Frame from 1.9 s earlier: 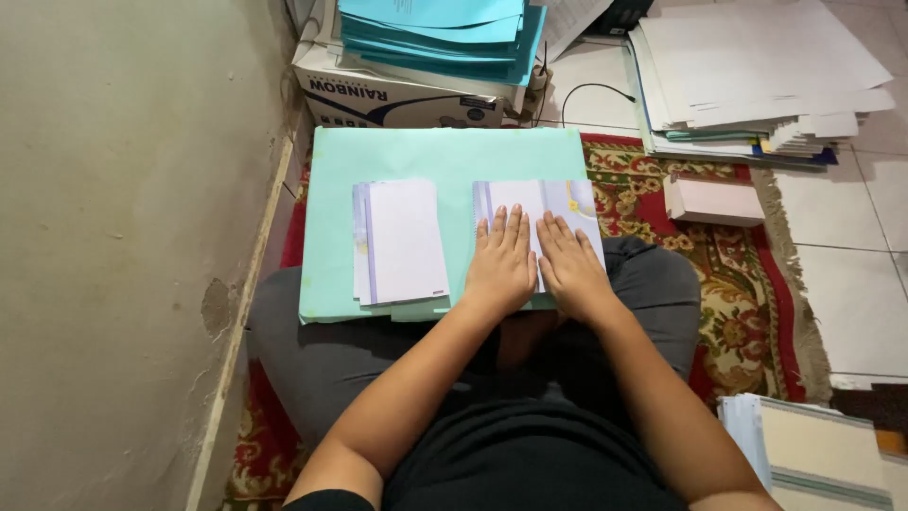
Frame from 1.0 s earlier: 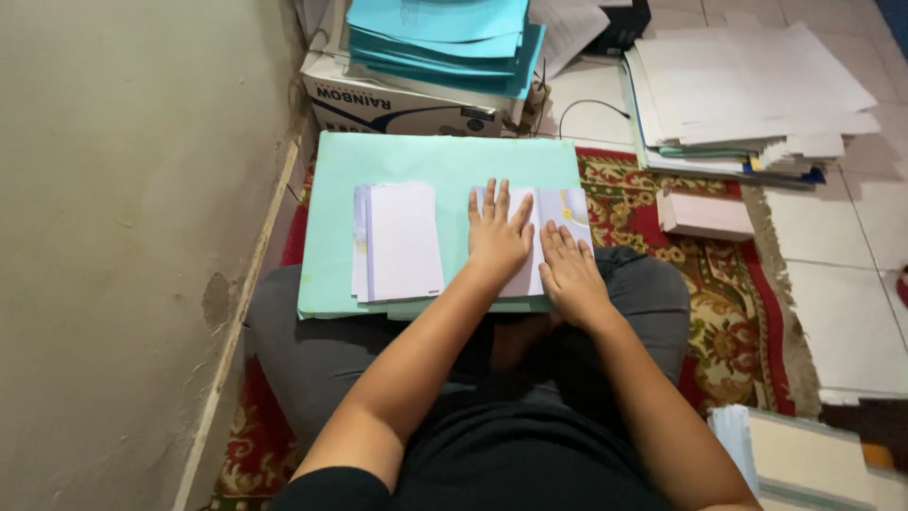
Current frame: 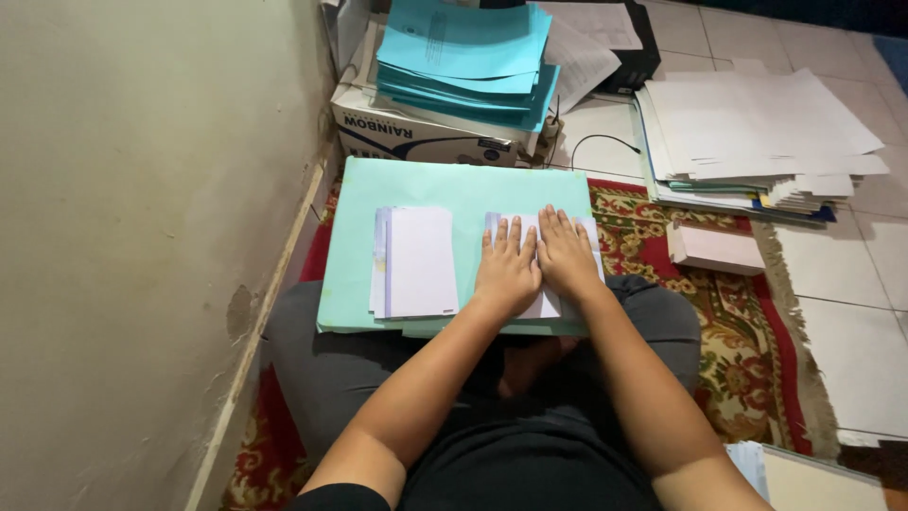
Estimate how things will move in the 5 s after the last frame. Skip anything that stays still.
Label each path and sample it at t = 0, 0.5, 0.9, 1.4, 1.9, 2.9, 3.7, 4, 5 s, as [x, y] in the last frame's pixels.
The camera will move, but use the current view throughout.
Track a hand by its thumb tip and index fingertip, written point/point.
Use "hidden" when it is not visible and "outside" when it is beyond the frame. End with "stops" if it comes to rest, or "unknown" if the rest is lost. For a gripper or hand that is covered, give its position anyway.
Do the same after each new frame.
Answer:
lavender printed card with white back: [524, 265] [522, 268] [518, 269] [522, 275] [523, 265] [522, 267] [523, 266] [525, 269] [424, 265]
left hand: [534, 266]/[532, 230] [532, 270]/[533, 234] [529, 267]/[528, 233] [549, 252]/[552, 226] [539, 276]/[536, 241] [541, 278]/[540, 241] [565, 312]/[549, 258] [548, 325]/[550, 276] [550, 278]/[549, 246]
right hand: [540, 245]/[540, 214] [546, 283]/[544, 247] [538, 262]/[537, 230] [549, 308]/[551, 269] [541, 244]/[541, 216] [548, 279]/[549, 245] [556, 256]/[547, 223] [561, 260]/[549, 226] [559, 259]/[559, 232]

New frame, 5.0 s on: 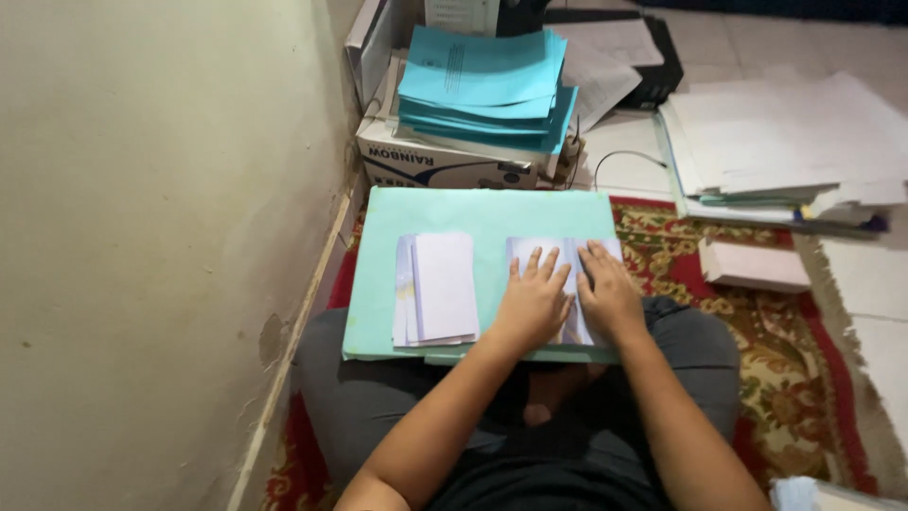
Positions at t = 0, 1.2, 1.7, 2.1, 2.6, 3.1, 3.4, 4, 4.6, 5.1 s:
lavender printed card with white back: [566, 290] [562, 284] [574, 288] [555, 286] [544, 288] stops
left hand: [571, 299]/[568, 265] [554, 288]/[562, 272] [553, 284]/[558, 271] [547, 292]/[556, 283] [553, 302]/[558, 264] [554, 300]/[552, 265] stops
right hand: [580, 278]/[579, 250] [585, 297]/[557, 290] [615, 293]/[599, 268] [569, 312]/[559, 280] [575, 301]/[555, 265] [565, 306]/[562, 269] [561, 270]/[563, 239] [563, 297]/[563, 261] [568, 320]/[570, 281] [559, 291]/[565, 256]

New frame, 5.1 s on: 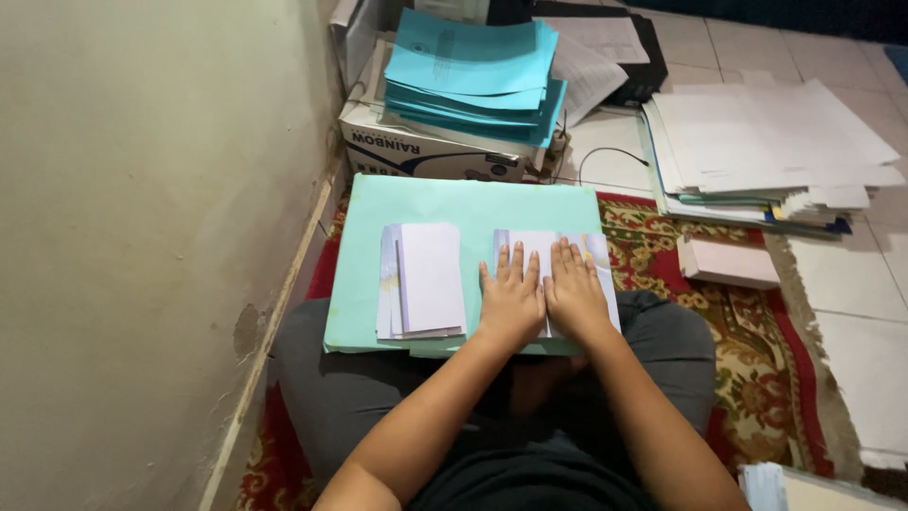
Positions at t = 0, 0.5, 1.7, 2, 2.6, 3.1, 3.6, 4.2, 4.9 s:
left hand: [539, 290]/[536, 256] [555, 262]/[557, 237] [535, 281]/[531, 246] [535, 276]/[532, 242] [533, 277]/[532, 242] [527, 281]/[527, 247] [559, 265]/[569, 241] [537, 283]/[550, 253] [554, 295]/[572, 263]
right hand: [547, 282]/[555, 248] [555, 325]/[557, 284] [549, 279]/[544, 243] [551, 294]/[547, 257] [544, 265]/[546, 231] [546, 271]/[552, 238] [564, 311]/[566, 270] [560, 273]/[561, 239] [574, 292]/[573, 258]

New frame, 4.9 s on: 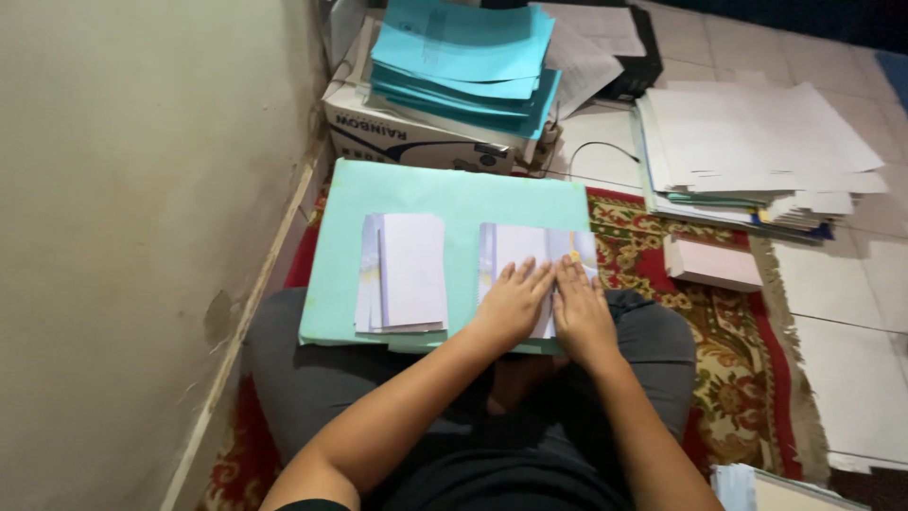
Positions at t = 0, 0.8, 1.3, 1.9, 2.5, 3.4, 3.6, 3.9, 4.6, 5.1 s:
lavender printed card with white back: [521, 280] [410, 277] stops
lavender printed card with white back: hidden [536, 285] [542, 285] [545, 282] [549, 278] [514, 285] stops
left hand: [535, 302]/[555, 270] [424, 332]/[433, 297] [550, 304]/[562, 271] [543, 302]/[543, 265] [537, 276]/[546, 269] [523, 290]/[528, 256] stops
right hand: [556, 299]/[557, 264] [559, 301]/[558, 266] [555, 305]/[559, 272] [584, 296]/[603, 274] [592, 288]/[585, 259] [548, 298]/[534, 259] [550, 320]/[538, 278] [545, 274]/[537, 240] [532, 268]/[539, 236] [533, 294]/[542, 257]

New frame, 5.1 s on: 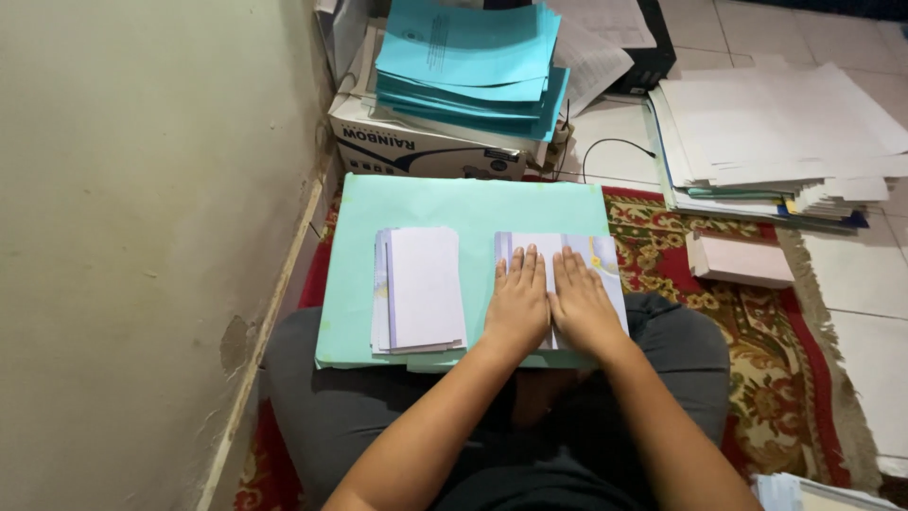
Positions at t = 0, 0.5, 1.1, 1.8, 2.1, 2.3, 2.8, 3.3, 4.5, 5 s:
left hand: [541, 298]/[539, 258] [555, 278]/[566, 244] [541, 289]/[539, 250] [540, 286]/[538, 250] [539, 286]/[537, 248] [538, 288]/[537, 250] [535, 285]/[533, 250] [554, 267]/[560, 232] [539, 285]/[537, 246] [538, 286]/[537, 248]
right hand: [551, 296]/[558, 258] [562, 340]/[562, 294] [547, 283]/[551, 246] [544, 270]/[544, 235] [552, 312]/[555, 272] [553, 327]/[555, 284] [542, 278]/[547, 243] [556, 336]/[558, 291] [551, 296]/[549, 255] [553, 314]/[551, 272]

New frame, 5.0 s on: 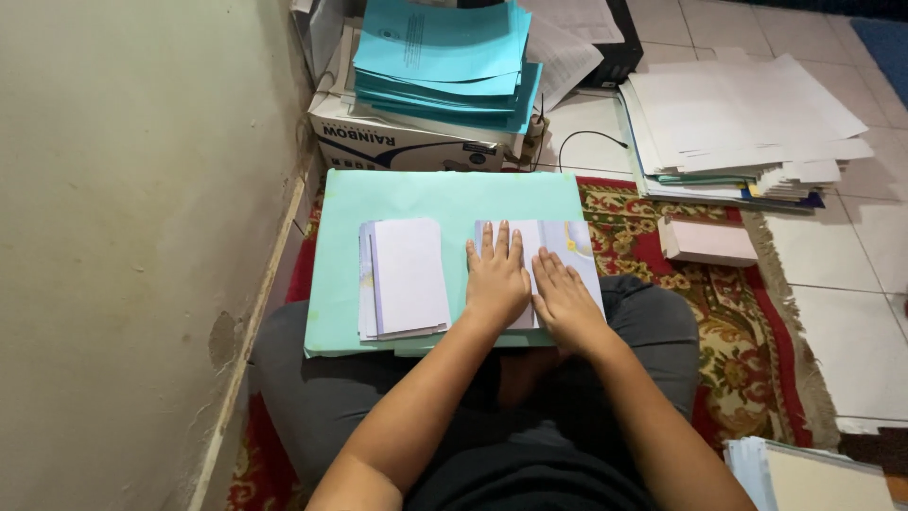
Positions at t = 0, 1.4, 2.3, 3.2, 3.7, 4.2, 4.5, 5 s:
left hand: [520, 271]/[518, 235] [518, 271]/[515, 235] [523, 270]/[521, 233] [523, 271]/[519, 234] [531, 257]/[535, 222] [527, 284]/[522, 248] [527, 284]/[526, 250] [538, 345]/[543, 282]
right hand: [535, 299]/[533, 259] [537, 297]/[541, 257] [534, 265]/[529, 229] [537, 290]/[538, 251] [542, 313]/[542, 271] [534, 247]/[527, 216] [544, 283]/[542, 247] [563, 292]/[545, 249]

